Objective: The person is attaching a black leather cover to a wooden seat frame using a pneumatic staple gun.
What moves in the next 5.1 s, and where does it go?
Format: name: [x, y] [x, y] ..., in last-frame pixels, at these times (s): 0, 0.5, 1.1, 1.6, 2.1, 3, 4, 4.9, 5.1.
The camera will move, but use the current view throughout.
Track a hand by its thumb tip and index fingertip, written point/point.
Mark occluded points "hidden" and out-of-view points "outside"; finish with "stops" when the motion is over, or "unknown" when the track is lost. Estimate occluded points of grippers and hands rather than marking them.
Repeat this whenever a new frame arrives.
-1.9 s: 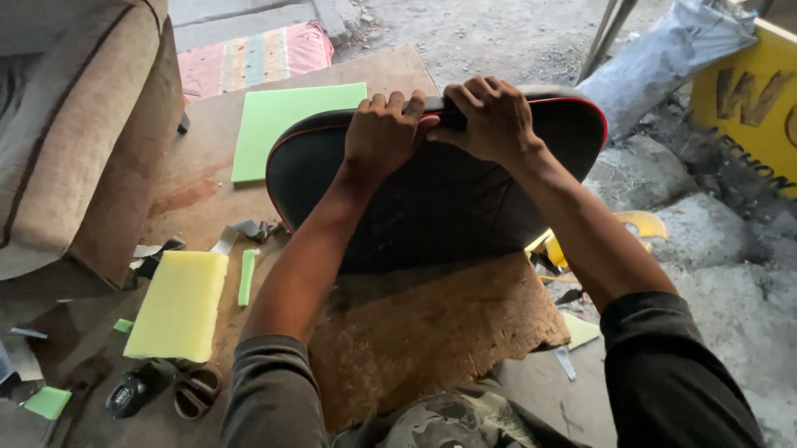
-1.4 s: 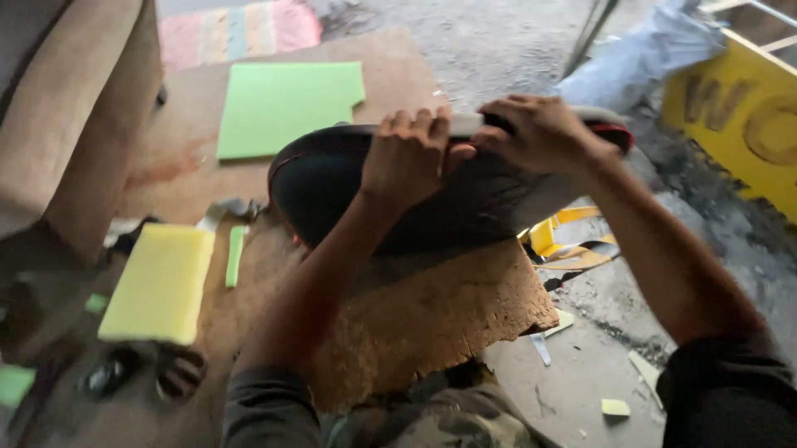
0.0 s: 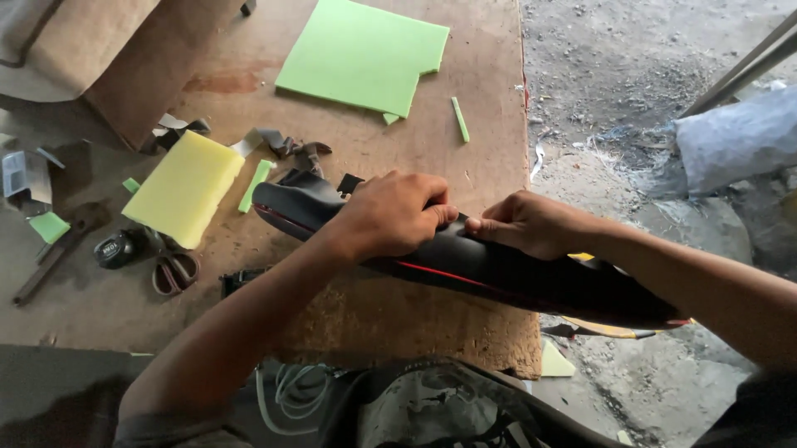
wooden seat with black leather cover: [461, 259] [484, 215] [485, 176] [481, 178] [458, 195] [435, 218] [436, 238] [441, 194] [446, 186]
left hand: [458, 206]/[442, 219] [497, 222]/[482, 166] [506, 161]/[488, 105] [508, 162]/[477, 115] [381, 219]/[366, 195] [427, 301]/[417, 294] [391, 315]/[389, 310] [420, 203]/[407, 207] [424, 190]/[412, 193]
right hand: [472, 224]/[496, 255] [496, 147]/[516, 152] [472, 180]/[526, 115] [479, 176]/[533, 137] [512, 187]/[528, 172] [435, 315]/[449, 283] [400, 328]/[416, 323] [433, 212]/[475, 220] [437, 201]/[471, 215]

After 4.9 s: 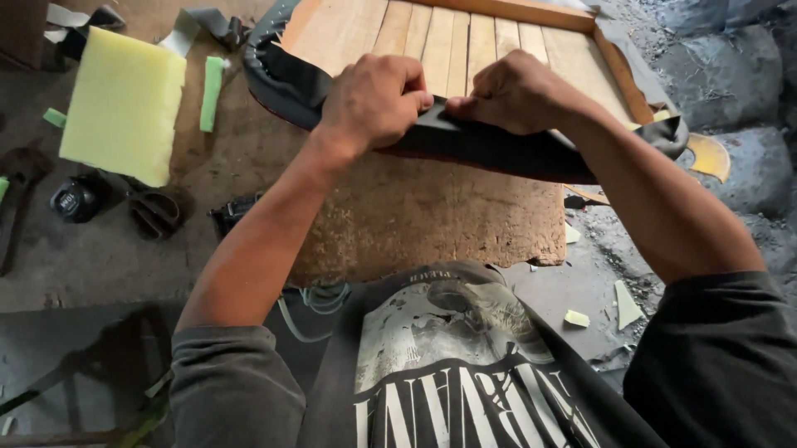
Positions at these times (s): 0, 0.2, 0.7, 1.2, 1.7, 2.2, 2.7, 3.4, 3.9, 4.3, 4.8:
wooden seat with black leather cover: [461, 81] [467, 67] [460, 92] [448, 127] [445, 138] [449, 140] [455, 137] [390, 123] [420, 90] [436, 83] [442, 77]
black pneumatic staple gun: [233, 217] [233, 217] [233, 217] [248, 248] [348, 260] [397, 259] [311, 262] [275, 260] stops
left hand: [433, 97]/[417, 106] [439, 78]/[422, 86] [299, 133]/[291, 125] [283, 249]/[247, 225] [364, 280]/[363, 288] [401, 286]/[399, 288] [322, 277]/[295, 270] [357, 219]/[306, 180] [430, 171]/[362, 105] [451, 174]/[419, 86] [482, 167]/[477, 88]
right hand: [450, 107]/[506, 111] [455, 91]/[502, 104] [450, 138]/[476, 144] [410, 221]/[431, 223] [405, 222]/[424, 226] [407, 218]/[423, 225] [427, 247]/[442, 235] [431, 118]/[450, 151] [470, 111]/[500, 158] [474, 83]/[503, 137] [482, 88]/[507, 133]

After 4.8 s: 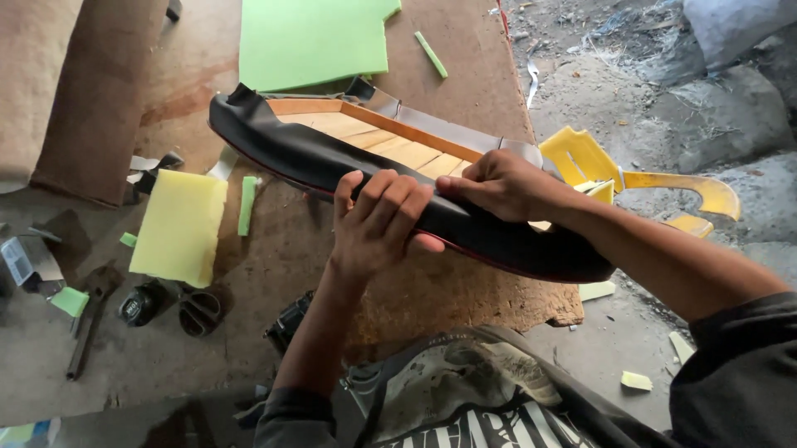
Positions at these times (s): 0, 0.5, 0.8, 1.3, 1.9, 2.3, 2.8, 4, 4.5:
wooden seat with black leather cover: [405, 180] [394, 193] [392, 184] [394, 197] [396, 233] [418, 236] [419, 237] [418, 248] [413, 252]
black pneumatic staple gun: [288, 326] [288, 326] [288, 326] [296, 345] [302, 366] [361, 406] [378, 383] [406, 410] [424, 404]
left hand: [441, 249]/[429, 187] [535, 293]/[522, 251] [549, 297]/[526, 236] [335, 310]/[298, 310] [330, 382]/[322, 379] [376, 439]/outside [388, 414]/[381, 417] [415, 442]/[409, 421] [427, 432]/[427, 419]
right hand: [443, 181]/[472, 212] [443, 197]/[479, 221] [444, 188]/[479, 214] [437, 203]/[467, 230] [379, 330]/[406, 334] [387, 343]/[406, 344] [390, 340]/[406, 344] [422, 363]/[432, 358] [422, 355]/[434, 357]

